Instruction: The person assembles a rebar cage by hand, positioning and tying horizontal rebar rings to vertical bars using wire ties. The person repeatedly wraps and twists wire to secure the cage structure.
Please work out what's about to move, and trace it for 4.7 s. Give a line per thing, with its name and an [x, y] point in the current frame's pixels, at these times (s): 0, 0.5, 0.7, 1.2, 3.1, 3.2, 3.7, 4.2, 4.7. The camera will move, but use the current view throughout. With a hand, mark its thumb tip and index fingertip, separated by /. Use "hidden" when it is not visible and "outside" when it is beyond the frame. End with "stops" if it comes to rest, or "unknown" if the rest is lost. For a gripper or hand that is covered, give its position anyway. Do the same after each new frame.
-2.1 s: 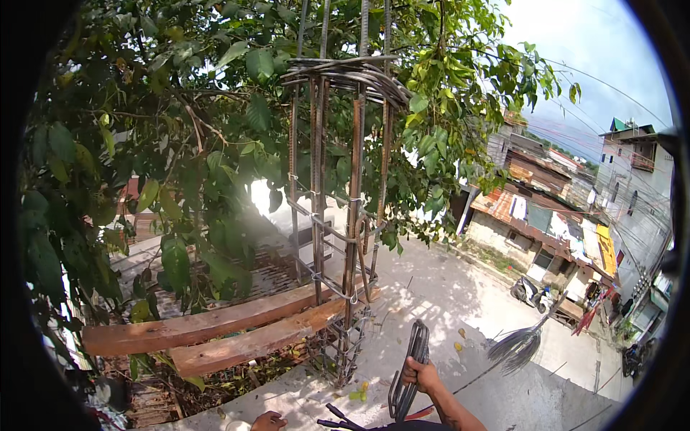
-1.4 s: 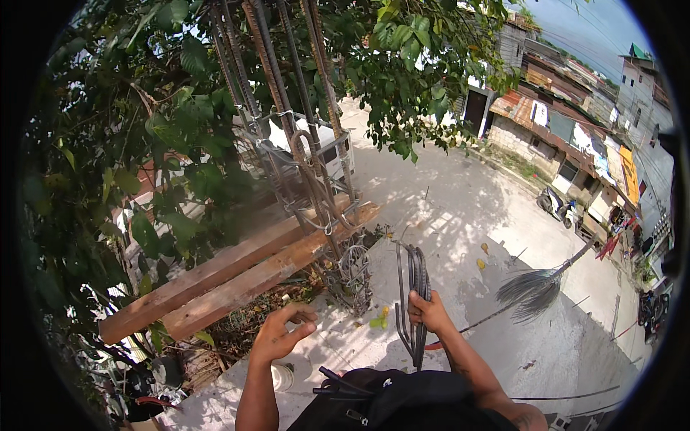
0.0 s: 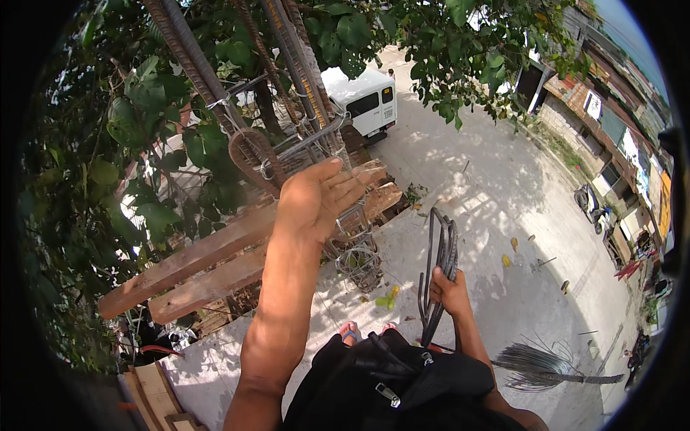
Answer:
bundle of grey rebar rings: [438, 276] [430, 215] [397, 172] [393, 187] [359, 200] [364, 207] [358, 207] [344, 217] [362, 186]
left hand: [335, 164]/[343, 163] [340, 199]/[328, 170] [338, 203]/[312, 165] [355, 179]/[341, 162] [355, 161]/[329, 150] [368, 165]/[327, 144] [367, 151]/[335, 137] [312, 174]/[330, 151] [353, 161]/[329, 148]
right hand: [433, 268]/[436, 283] [395, 230]/[400, 243] [348, 203]/[353, 199] [359, 193]/[364, 186] [307, 185]/[362, 191] [317, 197]/[371, 202] [364, 154]/[366, 143] [358, 141]/[368, 143] [343, 150]/[354, 117]

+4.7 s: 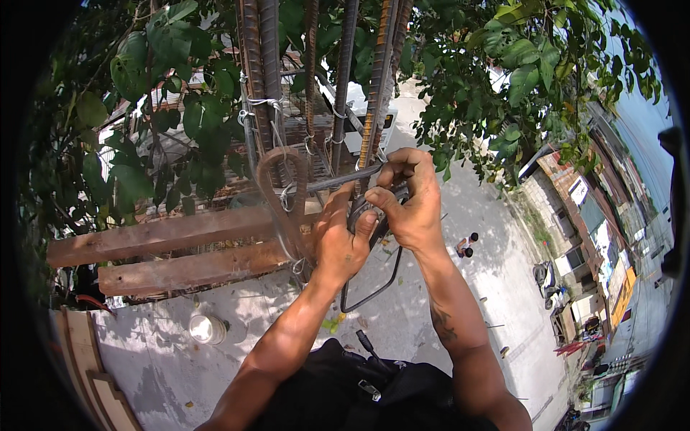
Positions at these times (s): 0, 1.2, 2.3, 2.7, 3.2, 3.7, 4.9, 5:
bundle of grey rebar rings: [373, 239] [371, 259] [358, 255] [367, 253] [371, 252] [370, 252] [365, 240] [363, 253]
thin silver tie wire: hidden hidden hidden hidden [323, 282] [308, 284] [199, 202] [175, 227]
left hand: [372, 211]/[347, 184] [369, 210]/[353, 180] [314, 308]/[318, 290] [321, 294]/[324, 278] [328, 285]/[331, 272] [306, 281]/[318, 291] [180, 192]/[203, 219] [153, 237]/[183, 259]
right hand: [367, 196]/[390, 166] [356, 193]/[382, 129] [312, 295]/[350, 277] [327, 294]/[341, 274] [330, 304]/[340, 285] [331, 308]/[343, 287] [324, 286]/[336, 272] [320, 279]/[338, 271]

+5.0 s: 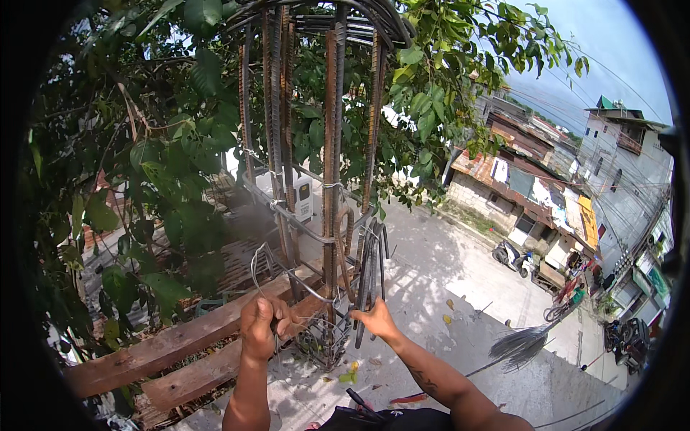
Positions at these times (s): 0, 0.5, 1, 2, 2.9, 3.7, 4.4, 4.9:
thin silver tie wire: [270, 289] [349, 306] [397, 302] [390, 237] [370, 245] hidden hidden hidden
left hand: [257, 301]/[278, 314] [358, 331]/[364, 327] [411, 296]/[409, 294] [367, 318]/[351, 310] [370, 328]/[353, 318] [197, 370]/[173, 347] [204, 368]/[171, 344] [210, 375]/[177, 347]
right hand: [351, 309]/[358, 300] [369, 337]/[369, 309] [406, 317]/[396, 315] [392, 254]/[394, 248] [376, 264]/[379, 246] [357, 108]/[379, 83] [319, 64]/[333, 60] outside

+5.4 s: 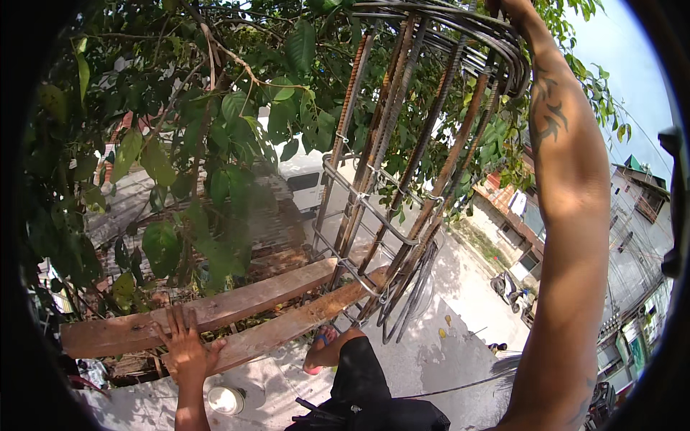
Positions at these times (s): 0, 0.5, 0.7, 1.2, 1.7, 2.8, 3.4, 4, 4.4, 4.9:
left hand: [226, 343]/[188, 311] [222, 347]/[190, 310] [221, 348]/[189, 311] [222, 348]/[186, 318] [209, 345]/[183, 315] outside outside outside outside outside
right hand: outside [405, 278]/[407, 268] [317, 308]/[321, 310] [381, 255]/[385, 264] outside/[548, 20] [530, 2]/[541, 26] outside/[531, 6] outside/[495, 10] [403, 254]/[428, 234] [394, 255]/[422, 247]

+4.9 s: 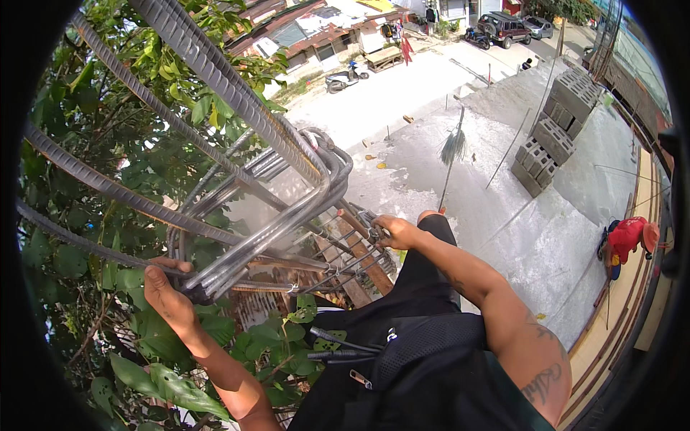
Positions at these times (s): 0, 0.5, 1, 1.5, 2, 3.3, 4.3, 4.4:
rusty looped rebar hook tool: hidden hidden hidden [388, 242] [406, 229] [405, 204] [367, 142] [367, 141]
left hand: [144, 266]/[171, 261] [154, 271]/[184, 271] [139, 274]/[167, 270] [135, 270]/[160, 265] [135, 270]/[159, 266] [148, 276]/[173, 270] [181, 281]/[182, 267] [182, 282]/[183, 267]
right hand: [378, 246]/[372, 224] [377, 248]/[376, 226] [374, 249]/[374, 230] [377, 247]/[379, 236] [395, 243]/[394, 231] [388, 226]/[387, 222] [353, 139]/[352, 159] [353, 137]/[352, 158]

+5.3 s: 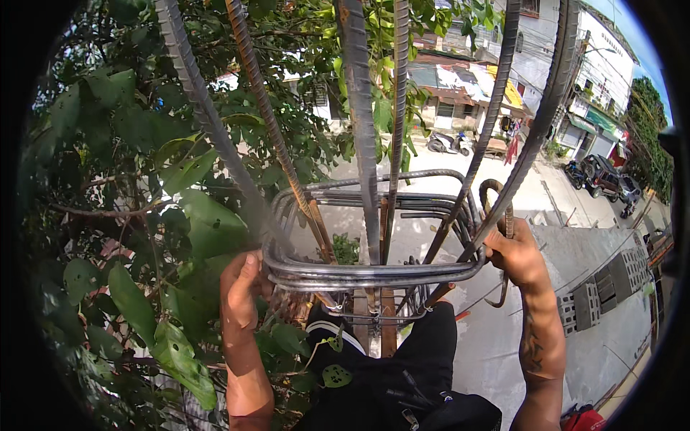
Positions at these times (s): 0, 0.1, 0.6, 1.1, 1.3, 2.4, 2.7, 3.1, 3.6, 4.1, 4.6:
rusty looped rebar hook tool: [500, 237] [505, 232] [550, 192] [540, 183] [535, 196] [515, 237] [508, 247] [499, 256] [495, 259] [483, 224] [526, 210]
single rectangular rebar ring: [372, 221] [369, 225] [372, 160] [369, 172] [368, 176] [369, 209] [367, 219] [366, 225] [366, 221] [363, 223] [394, 205]
left hand: [246, 251]/[266, 259] [236, 243]/[260, 249] [201, 216]/[200, 172] [198, 222]/[205, 193] [197, 223]/[212, 189] [203, 232]/[252, 204] [217, 239]/[255, 208] [229, 234]/[253, 211] [226, 204]/[247, 198] [215, 219]/[247, 197] [245, 220]/[273, 198]
right hand: [484, 224]/[489, 245] [492, 215]/[492, 232] [545, 140]/[521, 168] [522, 174]/[508, 172] [519, 177]/[513, 188] [494, 213]/[491, 230] [478, 225]/[478, 231] [465, 223]/[478, 230] [461, 232]/[470, 249] [474, 239]/[486, 243] [504, 197]/[507, 201]

